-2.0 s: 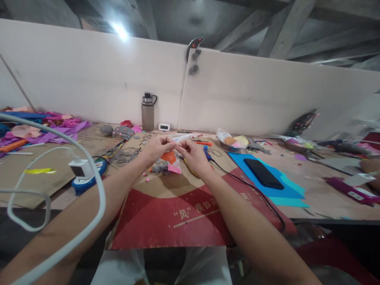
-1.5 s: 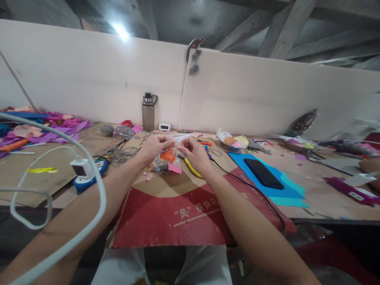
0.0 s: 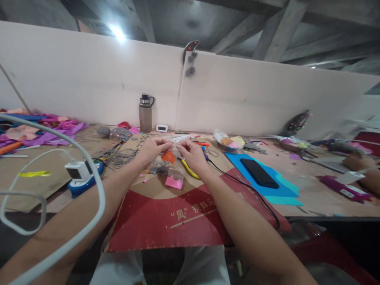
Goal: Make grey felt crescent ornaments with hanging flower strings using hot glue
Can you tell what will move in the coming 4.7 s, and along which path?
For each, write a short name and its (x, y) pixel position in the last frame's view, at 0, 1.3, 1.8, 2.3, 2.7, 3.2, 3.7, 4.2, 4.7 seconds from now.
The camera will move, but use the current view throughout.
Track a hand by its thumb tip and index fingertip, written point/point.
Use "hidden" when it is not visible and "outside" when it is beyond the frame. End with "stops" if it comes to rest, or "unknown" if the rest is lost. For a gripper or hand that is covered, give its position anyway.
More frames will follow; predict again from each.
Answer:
clear bag of orange beads: (169, 155) (171, 158) (170, 150) (168, 148) (165, 149) (162, 159) stops
clear bag of pink beads: (175, 180) (175, 180) (175, 180) (175, 179) (178, 180) (173, 166) (172, 161) stops
left hand: (174, 145)/(172, 146) (175, 145)/(173, 149) (173, 145)/(173, 145) (168, 137)/(165, 142) (165, 135)/(164, 139) (172, 147)/(175, 150) (176, 148)/(174, 151) stops
right hand: (178, 146)/(179, 151) (177, 147)/(179, 150) (181, 144)/(182, 148) (175, 158)/(177, 152) (179, 169)/(178, 168) (179, 154)/(180, 147) (184, 148)/(184, 151) (180, 148)/(180, 152) (178, 149)/(182, 153)

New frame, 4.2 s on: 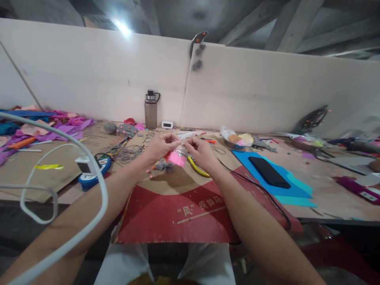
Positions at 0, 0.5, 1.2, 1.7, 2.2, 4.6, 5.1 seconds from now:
clear bag of orange beads: (167, 156) (167, 157) (165, 152) (166, 154) (168, 156) (231, 135) hidden
clear bag of pink beads: (177, 156) (177, 156) (178, 151) (179, 154) (182, 156) (226, 132) (226, 132)
left hand: (181, 142)/(179, 145) (182, 143)/(179, 146) (179, 139)/(178, 141) (182, 141)/(180, 143) (183, 145)/(180, 144) (172, 136)/(172, 138) (159, 130)/(159, 131)
right hand: (186, 144)/(186, 148) (184, 145)/(188, 149) (190, 138)/(188, 141) (186, 142)/(187, 145) (186, 142)/(187, 146) (241, 134)/(251, 132) unknown

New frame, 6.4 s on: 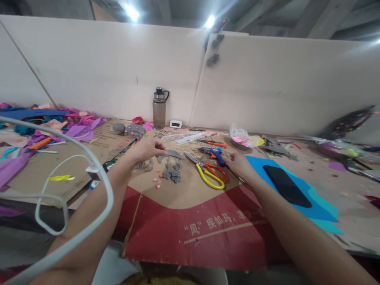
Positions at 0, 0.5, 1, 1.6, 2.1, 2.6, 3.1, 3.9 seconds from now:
blue hot glue gun: (214, 154) (218, 145) (222, 135) (191, 141) (189, 145) (187, 148) (192, 144) (185, 152)
small orange bead: (160, 175) (160, 175) (160, 175) (160, 175) (160, 175) (162, 176) (162, 166) (159, 152)
left hand: (168, 154)/(166, 155) (159, 167)/(160, 167) (159, 173)/(161, 171) (158, 164)/(157, 164) (161, 169)/(162, 169) (160, 178)/(163, 178) (160, 168)/(161, 167) (159, 155)/(157, 153)

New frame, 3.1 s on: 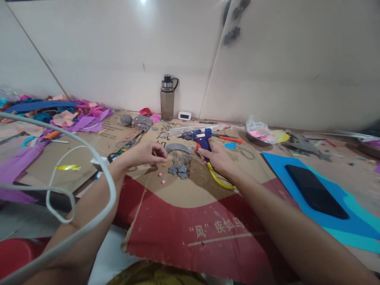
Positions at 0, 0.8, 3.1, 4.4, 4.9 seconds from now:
blue hot glue gun: (201, 137) (193, 146) (189, 144) stops
small orange bead: (167, 160) (164, 146) hidden hidden hidden
left hand: (165, 163)/(166, 161) (164, 149)/(163, 147) (172, 141)/(168, 141) stops
right hand: (198, 149)/(198, 146) (192, 155)/(191, 151) (190, 152)/(188, 144) (189, 153)/(188, 147) (189, 153)/(188, 149)

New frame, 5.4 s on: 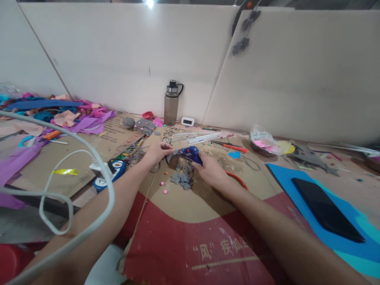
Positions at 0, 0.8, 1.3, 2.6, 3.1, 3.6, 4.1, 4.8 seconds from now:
blue hot glue gun: (191, 154) (195, 152) (190, 156) (198, 151) (199, 151) (200, 150) stops
right hand: (193, 162)/(192, 159) (195, 160)/(193, 154) (193, 163)/(191, 159) (197, 160)/(196, 155) (197, 160)/(197, 156) (199, 158)/(198, 156) stops

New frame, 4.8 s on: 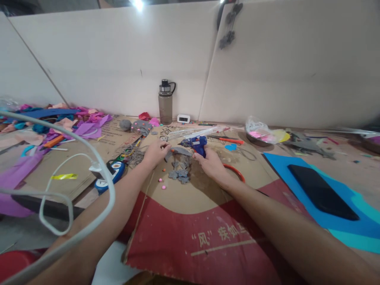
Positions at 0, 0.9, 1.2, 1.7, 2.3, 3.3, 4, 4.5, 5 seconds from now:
blue hot glue gun: (197, 144) (191, 149) (190, 151) (187, 152) (186, 152) (191, 148) stops
small orange bead: (163, 169) (164, 170) (164, 157) (163, 152) (163, 152) hidden hidden hidden hidden
left hand: (171, 146)/(171, 149) (161, 172)/(164, 171) (161, 159)/(162, 159) (160, 156)/(161, 153) (161, 156)/(162, 154) (164, 156)/(164, 154) (166, 158)/(166, 158) (165, 159)/(165, 158) (164, 156)/(165, 155)
right hand: (196, 153)/(195, 150) (191, 158)/(190, 156) (189, 160)/(188, 157) (187, 161)/(186, 155) (186, 161)/(185, 155) (189, 158)/(189, 159) (189, 157)/(192, 155) stops

